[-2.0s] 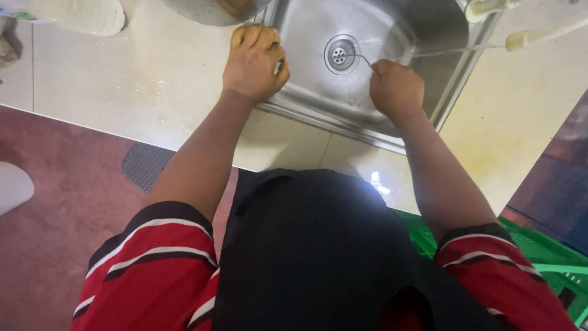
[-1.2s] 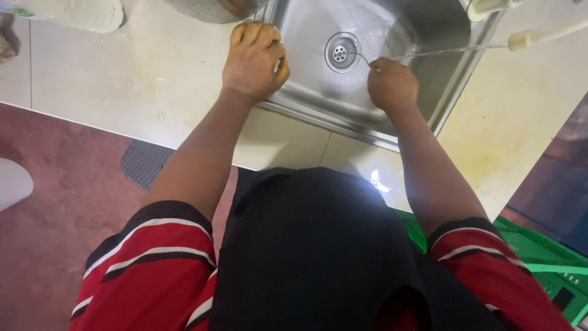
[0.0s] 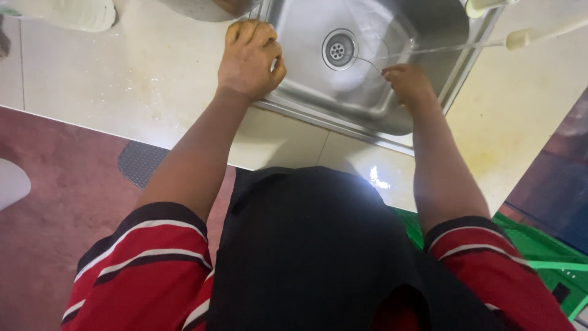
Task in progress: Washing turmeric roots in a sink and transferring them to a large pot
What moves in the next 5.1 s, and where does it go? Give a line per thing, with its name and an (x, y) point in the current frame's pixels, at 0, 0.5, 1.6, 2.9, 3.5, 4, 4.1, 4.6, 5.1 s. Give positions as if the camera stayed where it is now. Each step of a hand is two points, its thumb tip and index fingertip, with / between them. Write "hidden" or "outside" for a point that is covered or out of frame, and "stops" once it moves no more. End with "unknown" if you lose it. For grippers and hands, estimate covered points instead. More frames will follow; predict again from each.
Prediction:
thin bent metal wire: (369, 62) (371, 56) (340, 70) (355, 70) (344, 75) (345, 71) (350, 70) hidden hidden
left hand: (280, 61)/(275, 57) (283, 61)/(278, 55) (283, 61)/(276, 53) (279, 59)/(274, 54) (280, 59)/(275, 53) (280, 60)/(274, 54) (280, 61)/(274, 54) (291, 66)/(288, 44) (183, 114)/(180, 127)
right hand: (391, 81)/(381, 77) (391, 68)/(388, 73) (341, 84)/(341, 78) (365, 85)/(358, 82) (352, 87)/(350, 79) (355, 81)/(348, 75) (368, 85)/(356, 77) (372, 123)/(364, 114) (374, 78)/(371, 69)

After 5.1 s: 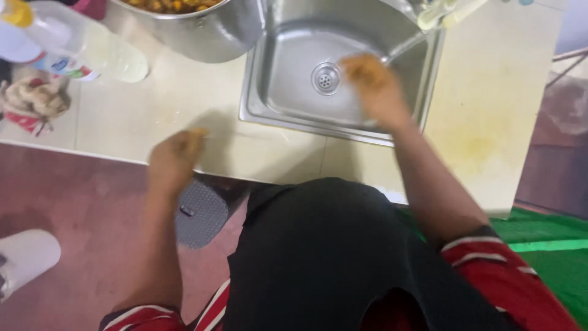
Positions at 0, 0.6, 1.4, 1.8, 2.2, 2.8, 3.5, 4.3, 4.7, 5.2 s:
thin bent metal wire: hidden (120, 181) (120, 99) (121, 97) (143, 101) stops
large steel pot: (193, 18) (193, 18) (171, 3) (196, 19) (229, 40) (314, 43) (331, 42) (378, 43) (390, 51) (371, 50)
batch of turmeric roots: (173, 5) (173, 5) outside (195, 22) (219, 39) (312, 76) (403, 113) stops
left hand: (200, 133)/(198, 147) (141, 193)/(145, 188) (146, 112)/(150, 118) (162, 115)/(167, 112) (143, 100)/(173, 90) outside outside (326, 35)/(273, 6) (332, 43)/outside outside
right hand: (349, 77)/(345, 69) (383, 71)/(388, 49) (179, 34)/(213, 25) (196, 118)/(214, 112) (195, 120)/(220, 119) (400, 33)/(384, 50) (461, 17)/(432, 21) (343, 88)/(348, 93) (342, 90)/(345, 78) (429, 114)/(432, 101)

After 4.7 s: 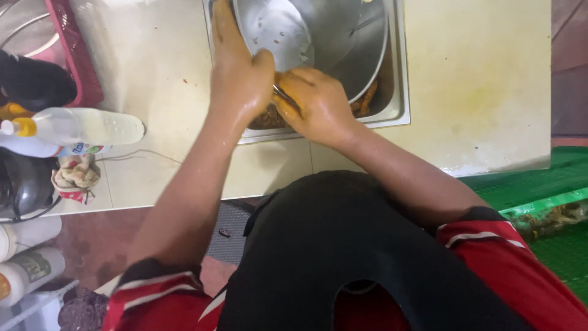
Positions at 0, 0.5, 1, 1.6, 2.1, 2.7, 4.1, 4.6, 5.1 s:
large steel pot: (308, 44) (301, 46) (308, 69) (394, 83) (406, 86) (400, 59) (459, 48) (395, 41) (362, 45)
left hand: (256, 56)/outside (225, 25)/(229, 17) (220, 50)/outside (315, 46)/(328, 22) outside (424, 73)/(436, 71) (347, 48)/(361, 45) (295, 36)/(304, 17) (275, 45)/outside
right hand: (275, 96)/(277, 84) (368, 91)/(366, 77) (386, 114)/(385, 99) (464, 134)/(428, 128) (480, 171)/(420, 145) (454, 125)/(400, 98) unknown

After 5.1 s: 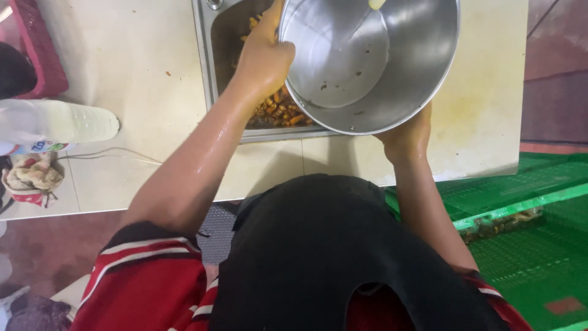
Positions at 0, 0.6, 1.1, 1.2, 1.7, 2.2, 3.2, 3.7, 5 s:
large steel pot: (369, 57) (344, 54) (301, 27) (300, 28) (227, 27) (257, 53) (294, 42) (304, 45) (393, 96)
left hand: (281, 51)/outside (287, 84)/(271, 10) (270, 72)/(220, 39) (235, 46)/(193, 26) (145, 12)/(117, 4) (179, 69)/(134, 33) (208, 54)/(192, 51) (254, 69)/(211, 9) (433, 4)/outside
right hand: (369, 112)/(401, 79) (366, 112)/(379, 82) (362, 69)/(361, 45) (358, 65)/(357, 37) (300, 56)/(300, 52) (299, 44)/(293, 39) (367, 75)/(360, 56) (359, 91)/(362, 79) (435, 184)/(429, 176)

